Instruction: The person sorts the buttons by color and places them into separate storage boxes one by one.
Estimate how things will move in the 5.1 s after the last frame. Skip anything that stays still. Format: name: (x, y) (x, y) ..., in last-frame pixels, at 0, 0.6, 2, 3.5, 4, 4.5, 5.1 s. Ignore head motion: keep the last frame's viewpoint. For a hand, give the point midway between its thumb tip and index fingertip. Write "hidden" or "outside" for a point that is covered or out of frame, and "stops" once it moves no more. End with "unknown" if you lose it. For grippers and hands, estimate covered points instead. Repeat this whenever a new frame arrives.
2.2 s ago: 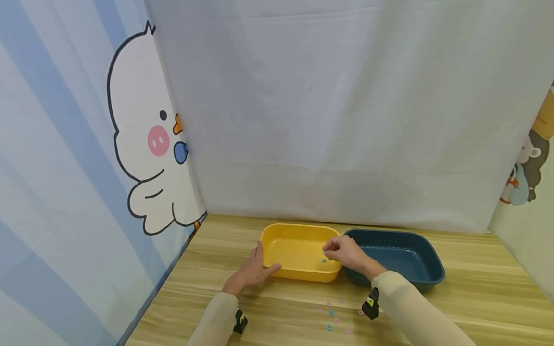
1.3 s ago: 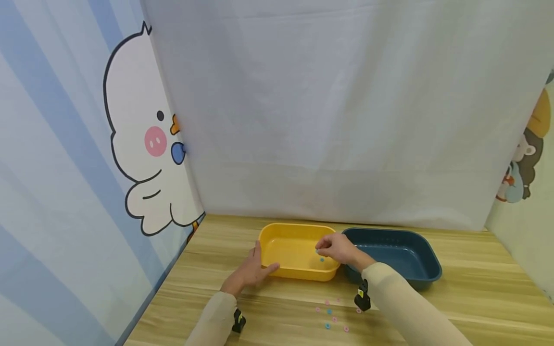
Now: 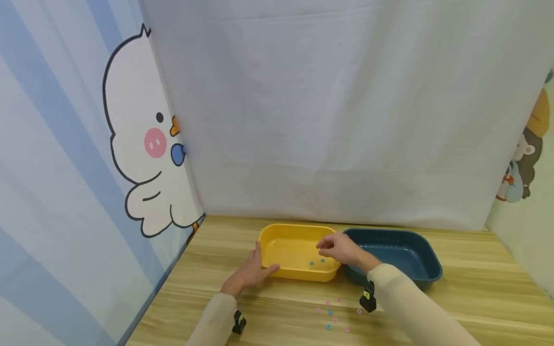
small blue button: (330, 312) (330, 312) (330, 312) (330, 311) (330, 310) (330, 301) (326, 282)
right hand: (313, 246) (320, 265) (323, 304) (324, 305) (327, 303) (323, 293) (319, 276)

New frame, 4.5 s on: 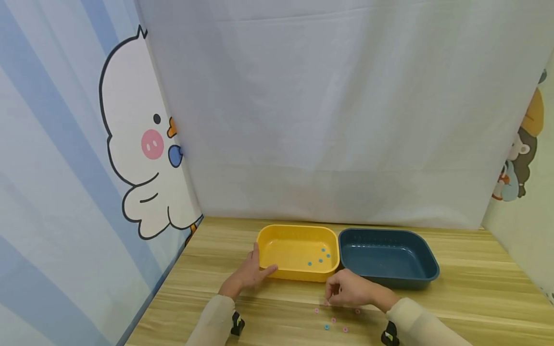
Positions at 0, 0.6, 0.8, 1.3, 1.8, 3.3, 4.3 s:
small blue button: (328, 302) (325, 283) (322, 272) (321, 255) (321, 250) (317, 257) (317, 257)
right hand: (322, 294) (317, 276) (315, 268) (313, 251) (315, 245) (312, 238) (318, 277)

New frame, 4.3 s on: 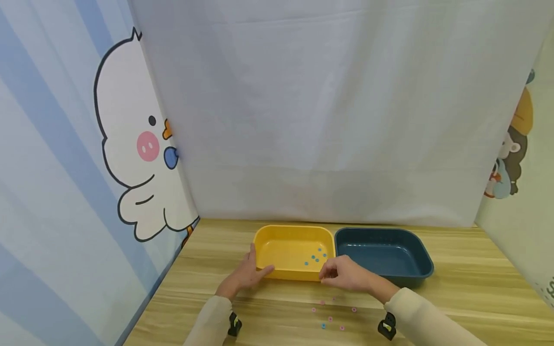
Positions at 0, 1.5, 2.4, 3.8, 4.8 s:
small blue button: (324, 326) (324, 326) (323, 325) (321, 287) (325, 251)
right hand: (314, 276) (317, 317) (317, 316) (315, 280) (319, 247)

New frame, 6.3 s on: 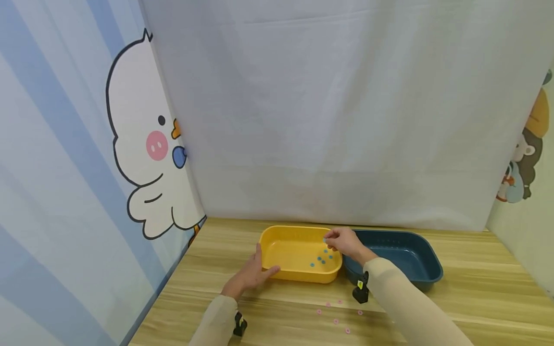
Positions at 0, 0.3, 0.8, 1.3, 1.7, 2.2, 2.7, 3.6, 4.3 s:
small blue button: (326, 240) (325, 240) (325, 256) stops
left hand: (265, 250) (265, 250) (266, 250) (266, 250) (265, 246) (288, 249) (312, 282) (316, 303) (316, 305)
right hand: (319, 236) (318, 235) (319, 234) (324, 241) (334, 245) (364, 248) (401, 248) (412, 255) (412, 255)

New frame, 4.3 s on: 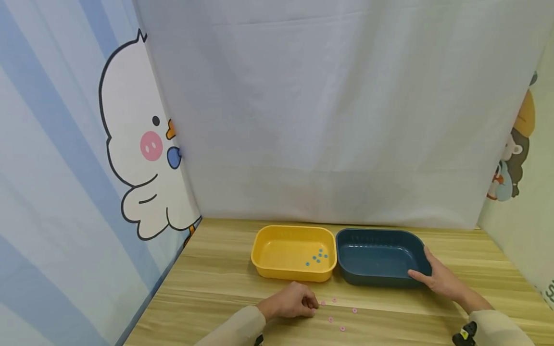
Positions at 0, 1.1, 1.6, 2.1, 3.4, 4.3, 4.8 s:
small pink button: (316, 309) (315, 310) (324, 300) (330, 271) (351, 249) (347, 258) (345, 263)
left hand: (311, 303) (309, 304) (318, 293) (325, 267) (345, 245) (343, 240) (339, 245)

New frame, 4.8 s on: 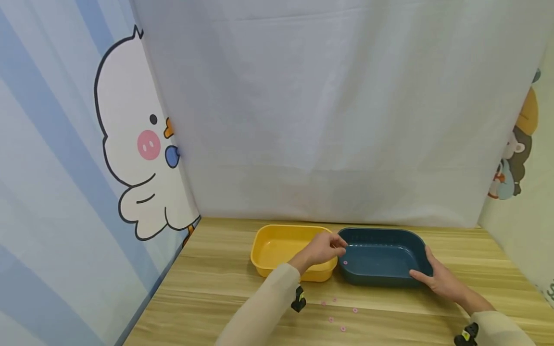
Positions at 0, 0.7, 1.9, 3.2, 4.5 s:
small pink button: (324, 303) (324, 303) (324, 303) (325, 304) (344, 255)
left hand: (339, 245) (330, 286) (318, 297) (317, 299) (338, 252)

